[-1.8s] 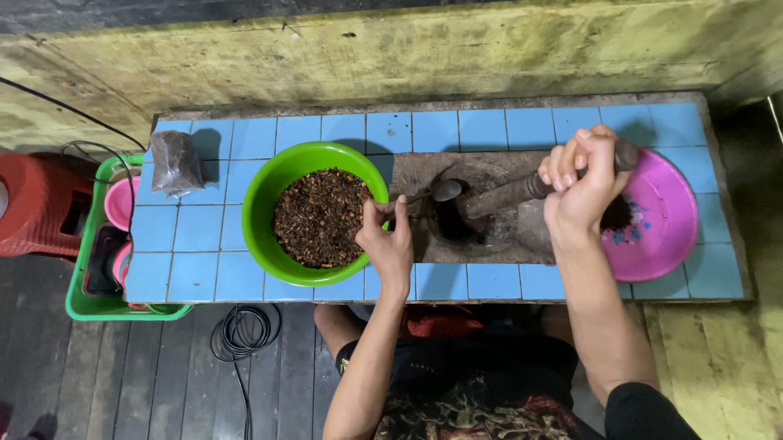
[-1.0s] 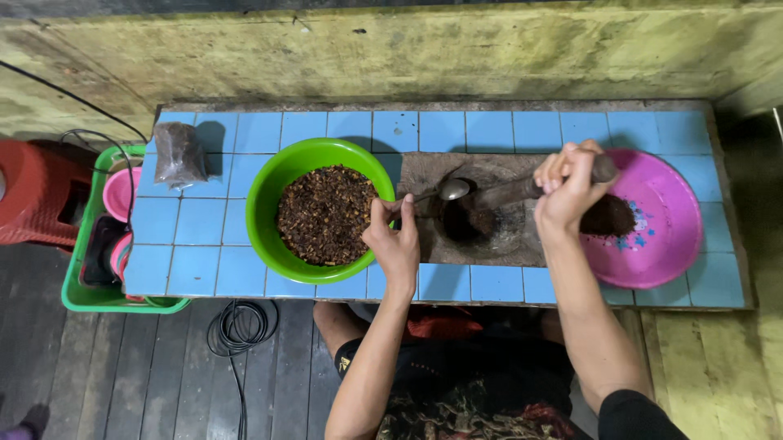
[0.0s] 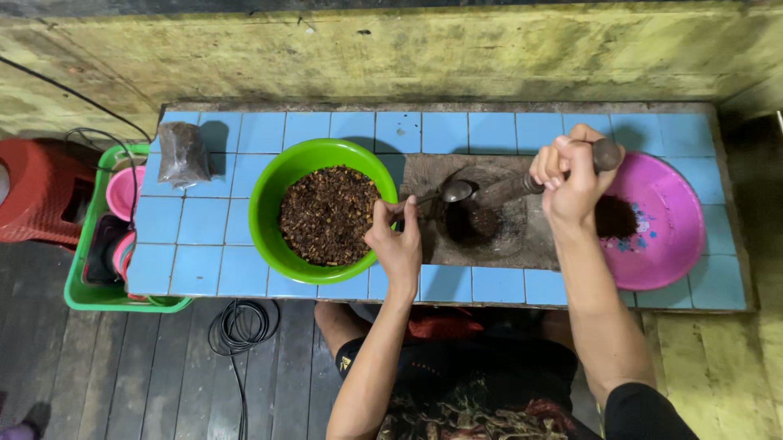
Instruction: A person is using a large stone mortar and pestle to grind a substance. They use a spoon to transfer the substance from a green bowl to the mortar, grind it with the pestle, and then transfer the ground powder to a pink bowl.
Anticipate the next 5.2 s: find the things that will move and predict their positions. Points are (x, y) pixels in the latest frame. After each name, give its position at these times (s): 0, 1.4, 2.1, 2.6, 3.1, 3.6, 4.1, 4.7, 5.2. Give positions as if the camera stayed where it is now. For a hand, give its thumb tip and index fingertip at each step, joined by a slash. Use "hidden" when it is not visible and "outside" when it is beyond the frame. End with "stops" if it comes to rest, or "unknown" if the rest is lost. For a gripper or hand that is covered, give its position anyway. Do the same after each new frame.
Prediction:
dark wooden pestle: (538, 180) (504, 204) (500, 199) (493, 210) (507, 201) (507, 201) (504, 201) (535, 191) (511, 193)
right hand: (557, 135)/(567, 169) (510, 171)/(514, 197) (495, 172)/(509, 189) (471, 208)/(504, 197) (499, 208)/(481, 166) (494, 171)/(503, 183) (500, 204)/(513, 176) (536, 142)/(549, 186) (517, 158)/(522, 188)

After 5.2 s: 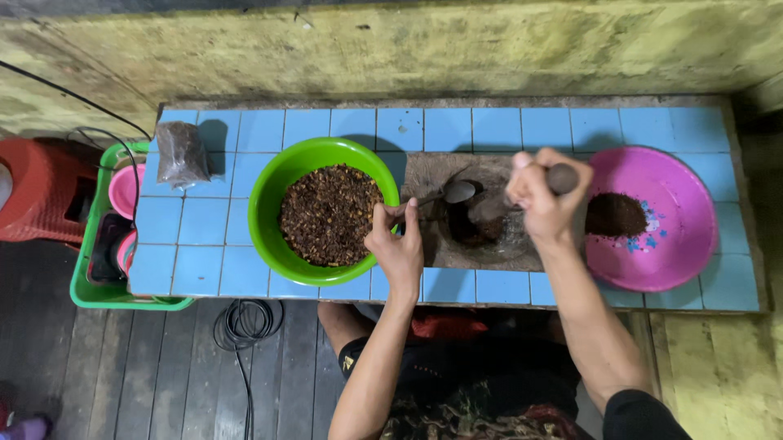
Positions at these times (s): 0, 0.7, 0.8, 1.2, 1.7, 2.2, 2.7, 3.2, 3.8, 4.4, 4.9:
dark wooden pestle: (516, 197) (522, 203) (520, 205) (556, 209) (577, 225) stops
metal spoon: (429, 200) (430, 202) (430, 202) (431, 203) (436, 204) (355, 210) (320, 208) (325, 235) (308, 228) (336, 215) (398, 214)
left hand: (411, 201)/(407, 218) (411, 202)/(406, 220) (411, 202)/(406, 219) (409, 203)/(406, 221) (413, 204)/(408, 223) (322, 223)/(323, 237) (306, 210)/(296, 230) (312, 232)/(300, 243) (288, 224)/(277, 235) (303, 210)/(288, 225) (366, 204)/(352, 219)
right hand: (522, 161)/(527, 192) (527, 163)/(538, 204) (523, 166)/(532, 205) (625, 170)/(615, 201) (684, 203)/(668, 231) (691, 207)/(667, 230) stops

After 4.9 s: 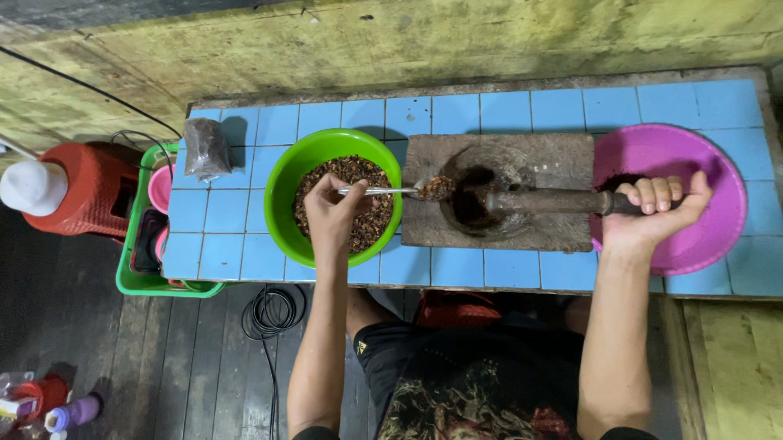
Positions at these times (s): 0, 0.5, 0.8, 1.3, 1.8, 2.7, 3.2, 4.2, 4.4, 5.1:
metal spoon: (394, 191) (444, 188) (457, 192) (418, 179) (319, 181) (329, 219) (328, 216) (350, 191) (371, 189) (439, 188)
left hand: (363, 182)/(349, 196) (432, 182)/(418, 195) (451, 196)/(436, 205) (388, 186)/(383, 203) (294, 190)/(292, 207) (313, 212)/(306, 224) (308, 210)/(300, 220) (318, 186)/(303, 204) (340, 181)/(329, 196) (425, 177)/(413, 194)

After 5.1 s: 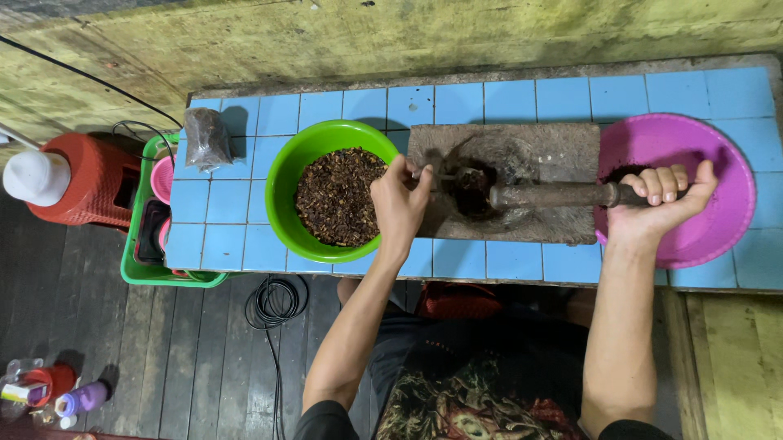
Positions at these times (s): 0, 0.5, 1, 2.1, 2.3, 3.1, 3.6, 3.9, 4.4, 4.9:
dark wooden pestle: (582, 194) (583, 194) (584, 194) (591, 170) (578, 151) (546, 149) (530, 154) (532, 151) (542, 154) (530, 164)
metal spoon: (442, 177) (441, 178) (444, 178) (443, 164) (436, 162) stops
right hand: (705, 166)/(679, 193) (706, 166)/(678, 192) (706, 166)/(676, 193) (701, 105)/(676, 145) (660, 81)/(649, 135) (583, 93)/(589, 128) (550, 105)/(559, 139) (541, 115)/(555, 146) (569, 107)/(579, 143) (541, 128)/(549, 158)

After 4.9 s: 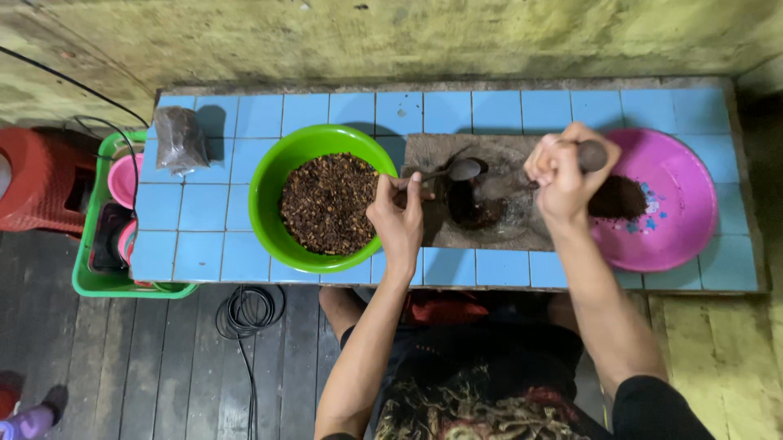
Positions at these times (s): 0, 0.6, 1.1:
dark wooden pestle: (532, 176) (532, 173) (515, 188)
right hand: (544, 141)/(551, 171) (551, 137)/(563, 166) (526, 148)/(529, 179)

